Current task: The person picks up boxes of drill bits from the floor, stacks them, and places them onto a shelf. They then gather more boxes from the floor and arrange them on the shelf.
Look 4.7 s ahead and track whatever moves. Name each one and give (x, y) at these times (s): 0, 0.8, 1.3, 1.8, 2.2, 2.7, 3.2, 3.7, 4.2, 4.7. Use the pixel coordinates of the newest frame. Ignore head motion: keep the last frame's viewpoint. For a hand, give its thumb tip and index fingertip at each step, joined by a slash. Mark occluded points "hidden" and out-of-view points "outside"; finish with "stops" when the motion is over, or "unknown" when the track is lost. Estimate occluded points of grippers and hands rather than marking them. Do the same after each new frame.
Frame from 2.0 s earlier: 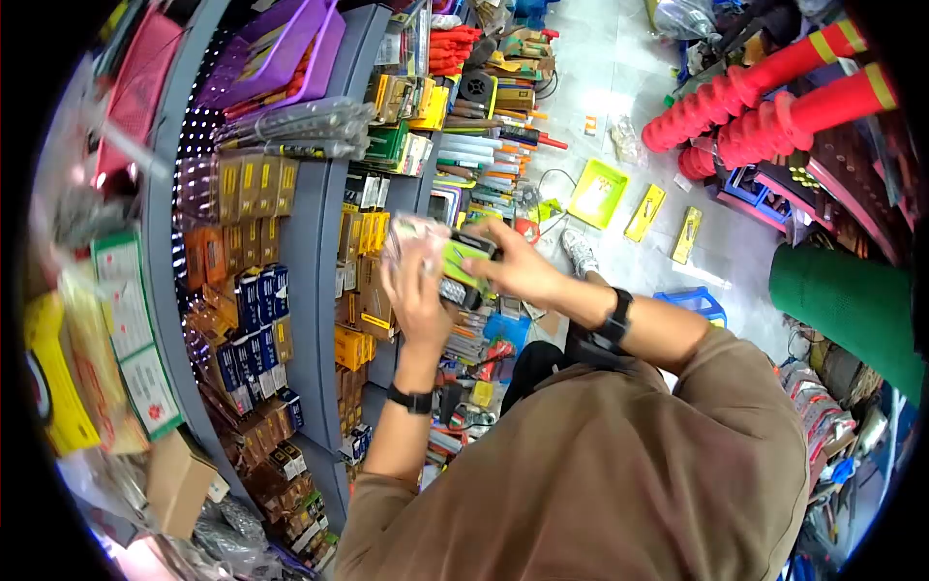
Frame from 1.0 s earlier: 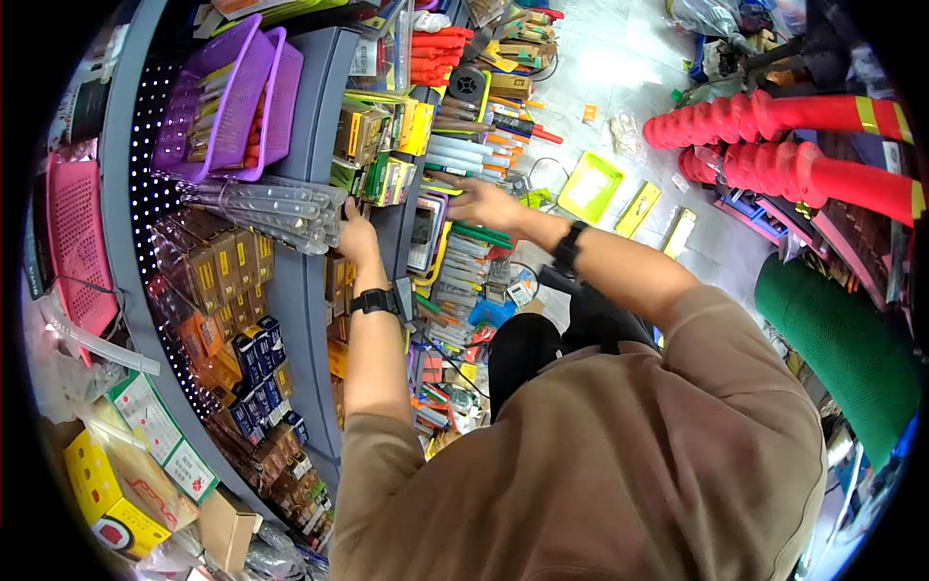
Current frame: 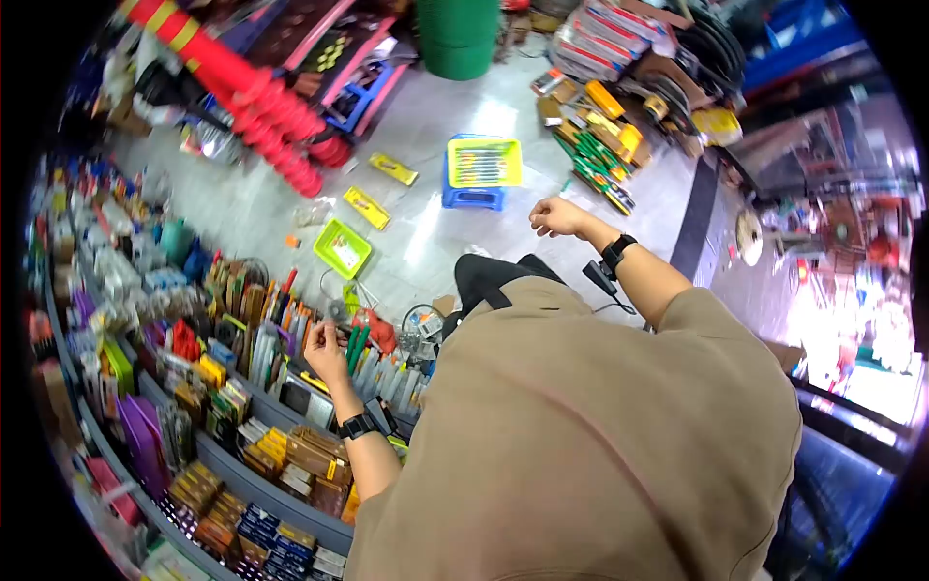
long brown 16x200 drill bit box: (607, 139) (607, 139) (607, 139) (607, 139) (607, 139) (608, 141) (627, 128) (684, 89) (734, 82) (768, 140)
short brown drill bit box with yellow label: hidden hidden hidden hidden hidden hidden hidden hidden (751, 103) (781, 148)
left hand: (328, 318)/(331, 316) (656, 158)/(655, 153) (635, 87)/(634, 85) (642, 82)/(634, 80) (611, 124)/(599, 116) (608, 131)/(598, 127) (619, 121)/(615, 114) (667, 67)/(654, 82) (718, 88)/(706, 98) (729, 138)/(725, 141)
right hand: (530, 215)/(530, 217) (716, 215)/(711, 218) (707, 165)/(702, 172) (675, 147)/(674, 153) (631, 152)/(635, 160) (618, 145)/(620, 153) (642, 135)/(643, 139) (719, 102)/(700, 89) (776, 101)/(768, 70) (805, 138)/(809, 108)

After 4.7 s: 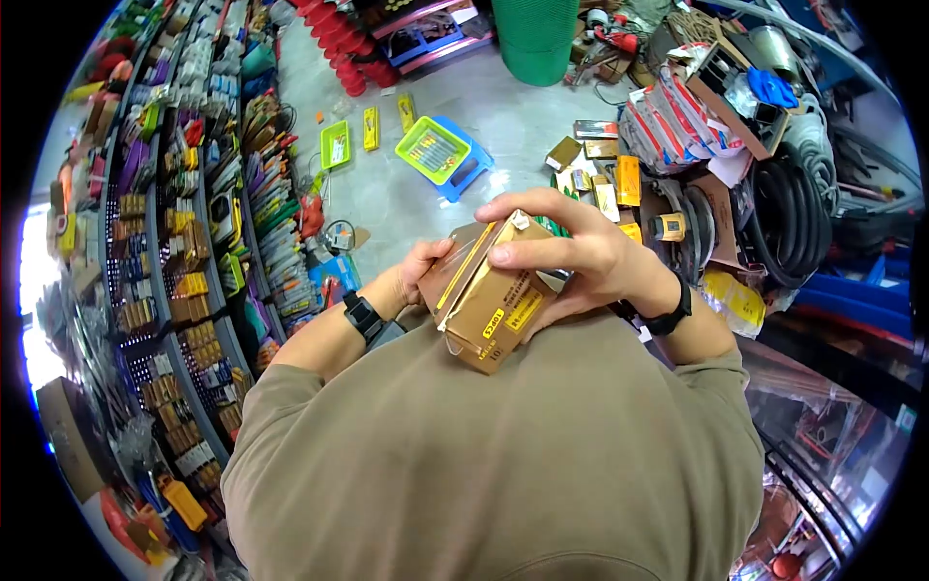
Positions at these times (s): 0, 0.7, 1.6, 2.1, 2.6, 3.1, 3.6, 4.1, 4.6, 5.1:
long brown 16x200 drill bit box: (467, 273) (318, 304) (216, 348) (198, 235) (247, 206) (205, 257) (209, 353) (201, 386) (186, 345) (160, 292)
short brown drill bit box with yellow label: (505, 312) (358, 314) (227, 321) (233, 210) (256, 183) (204, 226) (178, 308) (168, 328) (176, 308) (150, 220)
left hand: (451, 235)/(493, 248) (290, 311)/(328, 296) (204, 337)/(210, 334) (209, 242)/(183, 231) (231, 196)/(226, 205) (174, 267)/(188, 266) (202, 370)/(203, 358) (197, 392)/(193, 394) (177, 338)/(178, 339) (166, 271)/(157, 278)
right hand: (525, 331)/(495, 256) (312, 329)/(304, 270) (204, 308)/(226, 307) (212, 189)/(227, 212) (246, 196)/(250, 185) (193, 211)/(205, 233) (186, 306)/(169, 306) (149, 321)/(165, 317) (182, 320)/(172, 307) (152, 214)/(148, 219)

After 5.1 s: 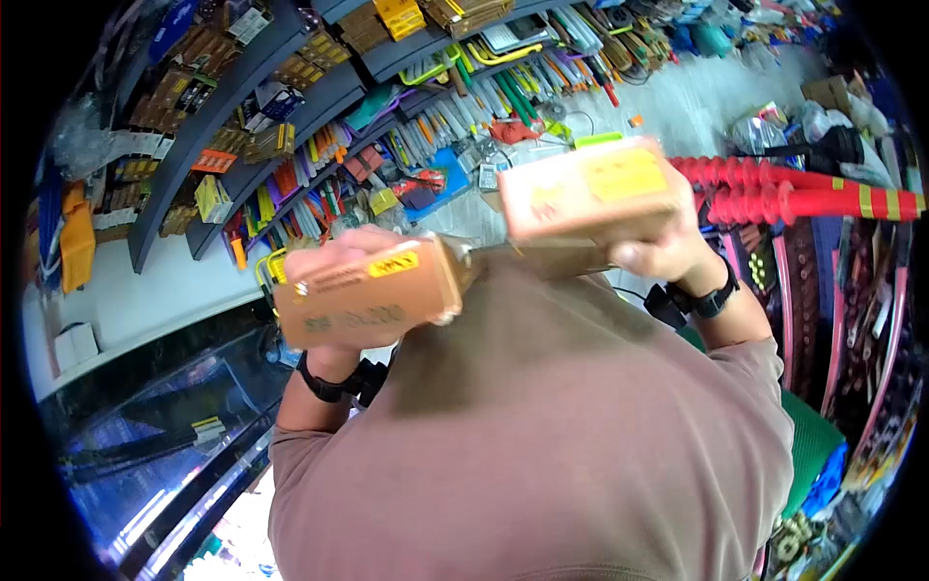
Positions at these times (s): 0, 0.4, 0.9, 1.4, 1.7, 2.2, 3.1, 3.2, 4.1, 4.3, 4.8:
long brown 16x200 drill bit box: (377, 290) (513, 268) (499, 258) (533, 254) (494, 210) (412, 261) (373, 296) (378, 285) (392, 292) (392, 291) (383, 286)
short brown drill bit box with yellow label: (585, 200) (681, 222) (661, 198) (676, 217) (630, 185) (510, 231) (403, 176) (405, 178) (283, 71) stops
left hand: (436, 293)/(406, 245) (521, 289)/(495, 209) (524, 271)/(479, 200) (553, 258)/(527, 191) (536, 242)/(498, 179) (416, 275)/(404, 230) (378, 312)/(381, 289) (380, 303)/(383, 278) (396, 312)/(396, 286) (396, 308)/(395, 283) (388, 303)/(388, 275)
right hand: (603, 258)/(584, 154) (671, 272)/(665, 170) (641, 231)/(645, 142) (669, 262)/(679, 169) (635, 234)/(630, 159) (524, 240)/(499, 203) (422, 184)/(406, 169) (419, 187)/(410, 170) (293, 74)/(279, 58) (282, 72)/(274, 53) (278, 62)/(273, 57)

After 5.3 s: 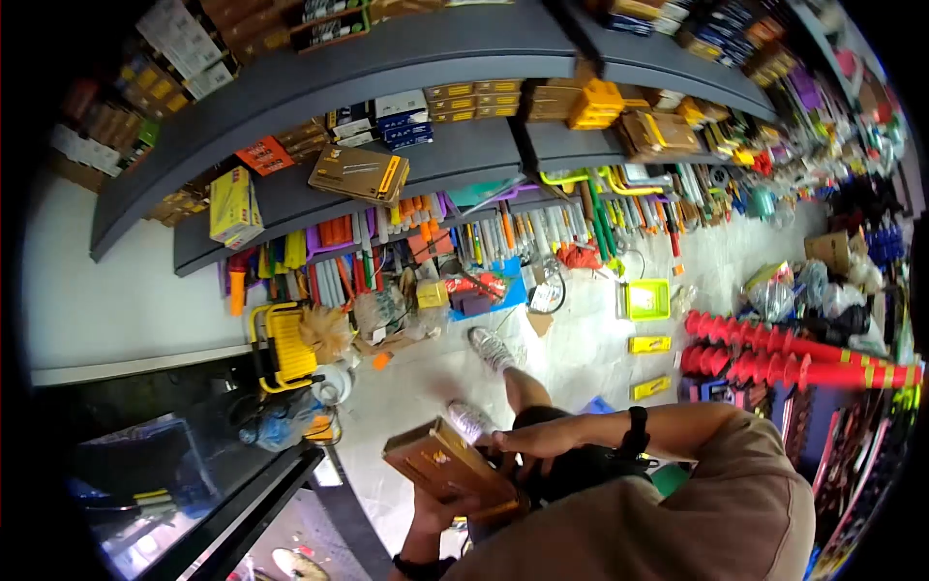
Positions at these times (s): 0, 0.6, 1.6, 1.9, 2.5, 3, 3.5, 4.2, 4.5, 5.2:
long brown 16x200 drill bit box: (453, 469) (637, 546) (829, 391) (827, 287) (791, 191) (767, 152) (748, 135) (745, 134) hidden hidden
left hand: (479, 499)/(452, 452) (659, 578)/(678, 548) (838, 424)/(818, 381) (828, 335)/(814, 288) (790, 216)/(776, 198) (747, 214)/(734, 208) (742, 220)/(725, 213) (734, 239)/(718, 231) (732, 245)/(719, 236) outside
right hand: (491, 434)/(493, 452) (669, 543)/(620, 500) (822, 388)/(845, 347) (834, 328)/(805, 304) (794, 224)/(789, 206) (771, 171)/(762, 159) (754, 132)/(743, 131) (751, 128)/(746, 132) (749, 172)/(743, 185) (722, 462)/(710, 456)

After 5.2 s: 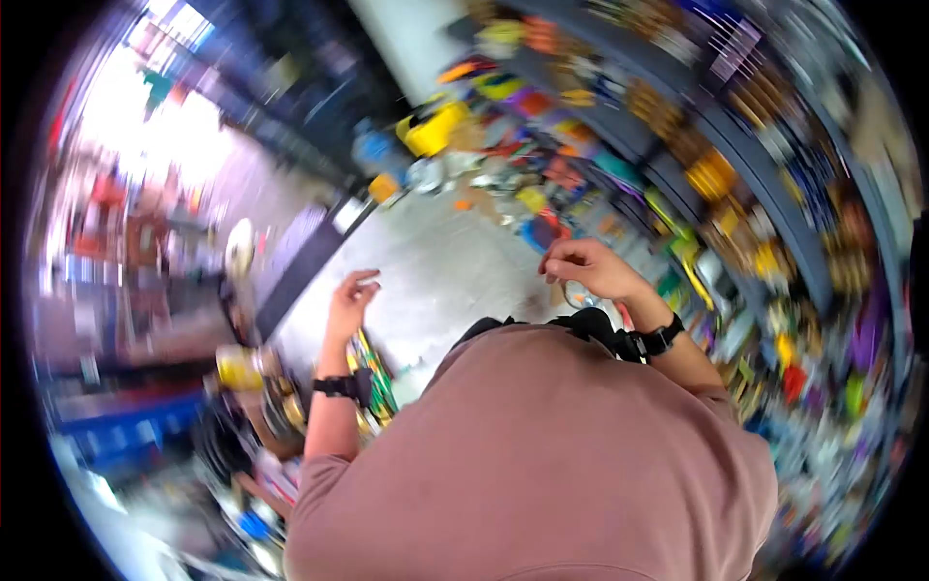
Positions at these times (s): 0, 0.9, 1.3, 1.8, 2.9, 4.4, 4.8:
gold hammer drill bit box with white label: hidden (391, 440) (391, 440) (391, 440) (400, 440) (279, 472) (293, 464)
yellow and blue DongCheng drill bit box: hidden (348, 412) (348, 412) (348, 412) (348, 413) (229, 449) (255, 465)
left hand: (375, 284)/(376, 271) (261, 409)/(259, 408) (279, 428)/(282, 430) (322, 494)/(327, 493) (398, 432)/(409, 447) (277, 462)/(297, 465) (288, 436)/(296, 454)
right hand: (547, 272)/(545, 273) (244, 243)/(247, 248) (212, 313)/(218, 314) (242, 430)/(245, 429) (346, 401)/(338, 406) (203, 419)/(240, 454) (227, 433)/(282, 455)

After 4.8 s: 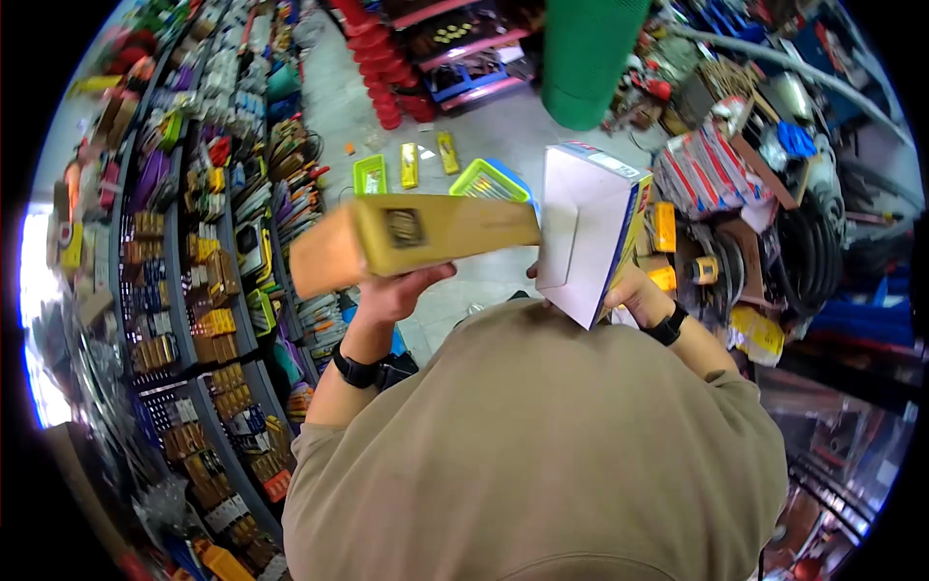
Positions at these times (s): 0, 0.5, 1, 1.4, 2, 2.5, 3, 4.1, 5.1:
gold hammer drill bit box with white label: (411, 240) (270, 237) (251, 171) (433, 141) (391, 183) (295, 325) (270, 398) (228, 253) (235, 220)
yellow and blue DongCheng drill bit box: (592, 232) (418, 216) (443, 116) (523, 72) (452, 86) (298, 185) (270, 337) (262, 174) (271, 148)
left hand: (447, 275)/(440, 247) (310, 268)/(298, 237) (266, 201)/(286, 147) (419, 166)/(433, 132) (393, 262)/(374, 241) (294, 377)/(292, 335) (288, 394)/(274, 369) (249, 241)/(252, 232) (241, 226)/(247, 217)
right hand: (611, 303)/(540, 240) (423, 289)/(391, 206) (408, 129)/(371, 142) (488, 88)/(468, 123) (491, 77)/(430, 133) (317, 242)/(289, 220) (291, 333)/(242, 334) (274, 150)/(248, 210) (273, 147)/(253, 205)

